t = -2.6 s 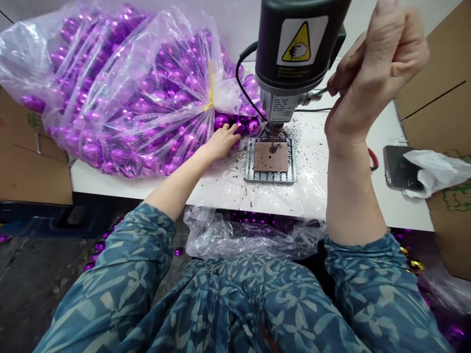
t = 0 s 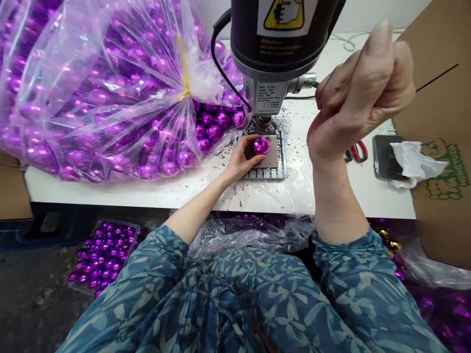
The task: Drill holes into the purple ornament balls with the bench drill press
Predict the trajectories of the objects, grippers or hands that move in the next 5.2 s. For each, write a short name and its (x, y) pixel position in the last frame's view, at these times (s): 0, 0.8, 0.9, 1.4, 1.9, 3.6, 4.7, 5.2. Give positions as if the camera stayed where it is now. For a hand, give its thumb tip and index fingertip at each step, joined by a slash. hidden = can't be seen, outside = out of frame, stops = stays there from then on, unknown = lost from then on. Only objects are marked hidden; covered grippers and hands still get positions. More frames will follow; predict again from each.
drill press feed lever: (315, 85) (312, 92) (313, 90) (321, 64) (320, 66) hidden (321, 67) (322, 68)
purple ornament ball: (261, 146) (261, 148) (261, 147) (244, 171) hidden hidden hidden hidden
purple ornament ball: (238, 119) (238, 119) (238, 119) (238, 119) (238, 119) (243, 142) (261, 146) (260, 145)
left hand: (265, 156)/(259, 137) (265, 157)/(257, 139) (266, 156)/(257, 139) (255, 176)/(250, 161) (241, 157)/(244, 161) (242, 143)/(241, 131) (263, 159)/(257, 139) (264, 151)/(259, 136)
right hand: (380, 38)/(324, 86) (334, 110)/(322, 140) (349, 84)/(330, 129) outside outside unknown

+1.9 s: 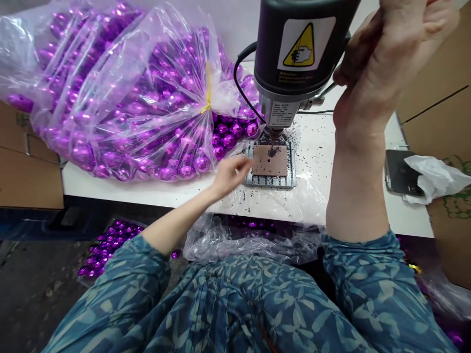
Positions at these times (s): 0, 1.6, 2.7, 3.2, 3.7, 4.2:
drill press feed lever: (328, 89) hidden (329, 91) (330, 91) (330, 91) (324, 105)
purple ornament ball: (252, 129) (255, 151) (272, 155) stops
left hand: (252, 164)/(255, 168) (254, 152)/(253, 141) (272, 167)/(268, 149) (274, 160)/(269, 146) (276, 165)/(269, 148) (276, 165)/(269, 148)

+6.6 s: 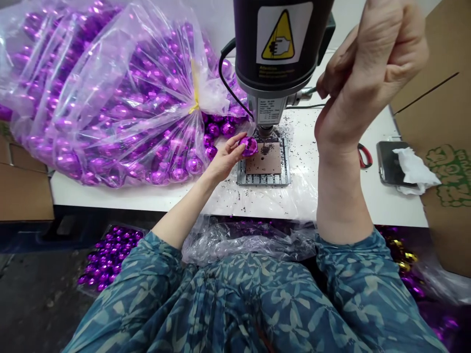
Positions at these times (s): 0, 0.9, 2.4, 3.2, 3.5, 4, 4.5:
purple ornament ball: (249, 147) (264, 153) (257, 179) hidden hidden hidden hidden
purple ornament ball: hidden hidden hidden (230, 124) (240, 142) (258, 150) (265, 154)
left hand: (246, 145)/(246, 134) (269, 164)/(262, 146) (264, 190)/(259, 175) (233, 136)/(235, 123) (235, 139)/(238, 136) (256, 151)/(255, 142) (267, 161)/(261, 147)
right hand: outside/(347, 49) (381, 7)/(337, 57) outside/(363, 28) outside/(359, 36) outside/(356, 27) outside/(346, 18) outside/(346, 27)

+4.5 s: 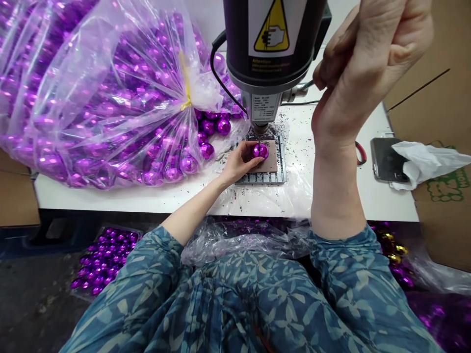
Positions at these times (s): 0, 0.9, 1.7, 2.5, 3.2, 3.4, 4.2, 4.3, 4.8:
drill press feed lever: (309, 84) (304, 96) (306, 87) (306, 85) (307, 87) (308, 86) (306, 92) (306, 93) (304, 97)
purple ornament ball: (224, 126) (224, 126) (224, 126) (223, 125) (249, 150) (254, 149) (260, 151) stops
left hand: (263, 159)/(257, 145) (264, 157)/(257, 145) (263, 163)/(253, 152) (225, 135)/(230, 121) (251, 152)/(247, 143) (257, 155)/(252, 141) (263, 160)/(258, 143) stops
right hand: outside/(343, 17) (350, 86)/(317, 123) outside/(337, 59) outside/(355, 43) outside/(341, 38) outside/(339, 35) (367, 50)/(330, 105) (365, 63)/(329, 114) (332, 106)/(318, 133)

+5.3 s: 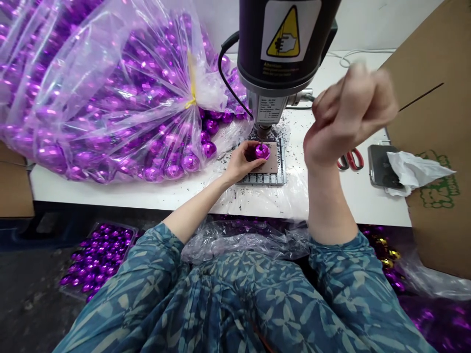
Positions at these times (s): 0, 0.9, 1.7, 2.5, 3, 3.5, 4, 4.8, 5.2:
drill press feed lever: (309, 97) (313, 88) (313, 87) (314, 89) (315, 90) (315, 91) (312, 97) (309, 100) (314, 88)
purple ornament ball: (209, 149) (204, 143) (217, 136) (244, 142) (258, 148) (262, 152) (263, 151) (262, 152) (257, 205)
left hand: (265, 160)/(258, 145) (213, 150)/(218, 147) (220, 134)/(218, 126) (244, 141)/(241, 132) (259, 155)/(254, 141) (267, 163)/(259, 145) (267, 160)/(259, 145) (268, 159)/(259, 145) (266, 218)/(264, 203)
right hand: (365, 70)/(335, 118) outside/(362, 35) outside/(358, 43) outside/(352, 44) (393, 2)/(349, 36) (391, 6)/(347, 39) (376, 71)/(327, 76) (350, 85)/(327, 130) outside/(351, 17)

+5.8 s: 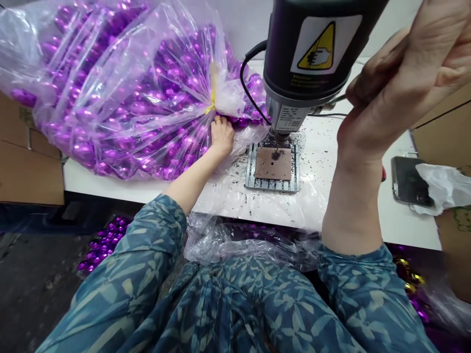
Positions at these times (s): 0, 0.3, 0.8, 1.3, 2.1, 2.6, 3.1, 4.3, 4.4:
drill press feed lever: (341, 98) (342, 99) (344, 101) (341, 102) (338, 110) (332, 116) (341, 98) (343, 99) (344, 100)
purple ornament ball: hidden (236, 128) (263, 154) (272, 157) (274, 159) (274, 158) (267, 178) hidden hidden
left hand: (234, 127)/(233, 126) (243, 138)/(236, 123) (265, 158)/(260, 146) (274, 167)/(270, 149) (280, 169)/(273, 150) (281, 168)/(274, 149) (274, 189)/(271, 173) (255, 148)/(255, 140) (261, 153)/(258, 144)
right hand: outside/(402, 49) (445, 7)/(378, 46) (448, 21)/(386, 27) (439, 4)/(396, 29) (398, 92)/(349, 128) (355, 133)/(341, 157) outside/(400, 48) (452, 1)/(389, 22) (454, 7)/(388, 17)

